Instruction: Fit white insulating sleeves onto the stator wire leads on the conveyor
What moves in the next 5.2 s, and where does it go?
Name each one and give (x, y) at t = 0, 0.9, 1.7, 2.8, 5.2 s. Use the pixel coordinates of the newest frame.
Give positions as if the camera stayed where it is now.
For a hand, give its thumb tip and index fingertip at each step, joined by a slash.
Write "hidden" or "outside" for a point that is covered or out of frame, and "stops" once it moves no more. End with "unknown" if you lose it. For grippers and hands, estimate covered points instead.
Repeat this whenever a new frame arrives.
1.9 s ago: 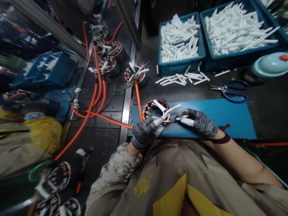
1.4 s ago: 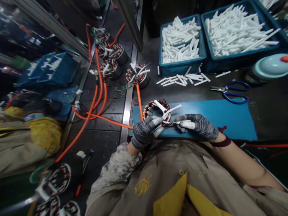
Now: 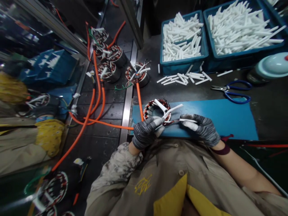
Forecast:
copper-wound stator with orange cable: (157, 113) (157, 113) (156, 111) (156, 113) (49, 196)
white insulating sleeve: (188, 121) (183, 121) (177, 127) (172, 126) hidden
left hand: (163, 126)/(163, 120) (163, 126)/(164, 120) (163, 127)/(163, 121) (165, 127)/(157, 112) unknown
right hand: (182, 123)/(180, 117) (178, 120)/(179, 128) (172, 127)/(169, 126) (185, 116)/(180, 119) (185, 120)/(182, 117)

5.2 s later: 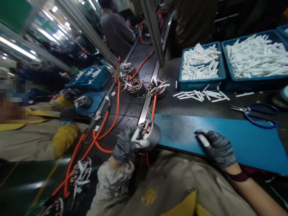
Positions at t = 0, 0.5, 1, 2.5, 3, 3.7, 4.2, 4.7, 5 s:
copper-wound stator with orange cable: hidden (177, 132) (179, 132) (181, 133) (182, 132) (184, 130) (181, 129) (183, 129) (190, 129)
white insulating sleeve: hidden hidden hidden hidden hidden hidden hidden (204, 107) (228, 135)
right hand: (200, 135)/(196, 132) (183, 138)/(177, 132) (192, 134)/(188, 130) (184, 131)/(181, 127) (188, 132)/(185, 127) (206, 108)/(202, 104) (198, 108)/(198, 104) (203, 107)/(200, 104) (223, 135)/(221, 130)

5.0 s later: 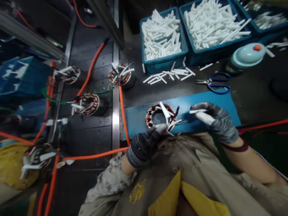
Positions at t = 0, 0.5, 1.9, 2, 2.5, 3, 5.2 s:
copper-wound stator with orange cable: (161, 119) (162, 117) (154, 111) (154, 111) (155, 111) (155, 112) (53, 215)
white insulating sleeve: (198, 111) (182, 121) (174, 105) (174, 106) (176, 104) (177, 105) hidden
left hand: (167, 137)/(166, 125) (166, 139)/(172, 121) (163, 125)/(165, 114) (163, 123)/(165, 114) (168, 120)/(171, 112) (167, 121)/(169, 115) (83, 181)/(69, 190)
right hand: (194, 112)/(192, 108) (184, 123)/(178, 120) (170, 127)/(167, 127) (169, 127)/(173, 132) (183, 94)/(183, 97) (187, 84)/(186, 82) (196, 111)/(194, 111)

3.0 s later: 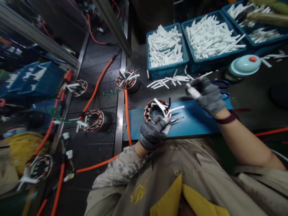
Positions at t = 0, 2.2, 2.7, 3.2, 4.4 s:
copper-wound stator with orange cable: (157, 113) (56, 208) outside stops
copper-wound stator with orange cable: (97, 121) (97, 121) (97, 121) (84, 147) (157, 117)
left hand: (168, 123)/(170, 118) (84, 179)/(70, 188) (93, 148)/(73, 145) (93, 133)/(96, 136) (160, 119)/(158, 112)
right hand: (188, 89)/(187, 87) (196, 115)/(194, 115) (196, 115)/(194, 115) (194, 117)/(191, 117) (165, 119)/(157, 114)

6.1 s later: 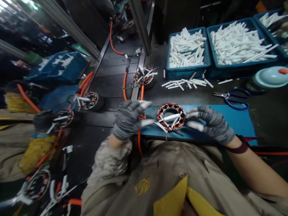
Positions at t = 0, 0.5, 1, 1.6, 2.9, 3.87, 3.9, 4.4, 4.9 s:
copper-wound stator with orange cable: (171, 118) (171, 117) (171, 113) (171, 109) (167, 114) (166, 110) stops
white insulating sleeve: hidden hidden hidden hidden (180, 119) (184, 106) stops
white insulating sleeve: hidden hidden hidden hidden hidden hidden hidden (193, 112) (178, 121)
right hand: (186, 124)/(182, 118) (178, 128)/(171, 124) (200, 94)/(200, 86) (200, 87)/(200, 86) (183, 116)/(183, 128) (193, 83)/(194, 82) (194, 83)/(195, 82) (196, 113)/(192, 111) (181, 112)/(178, 127)

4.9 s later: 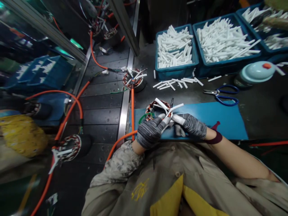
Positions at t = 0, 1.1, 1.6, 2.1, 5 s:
copper-wound stator with orange cable: (158, 113) (109, 126) (92, 127) (88, 129) (88, 129)
white insulating sleeve: (177, 107) (104, 109) (94, 115) (93, 119) hidden
left hand: (165, 126)/(169, 117) (112, 131)/(104, 124) (91, 146)/(82, 142) (19, 180)/(1, 181) unknown
right hand: (172, 115)/(172, 129) (184, 121)/(182, 119) (185, 122)/(182, 120) (185, 122)/(181, 120) (184, 124)/(181, 119)

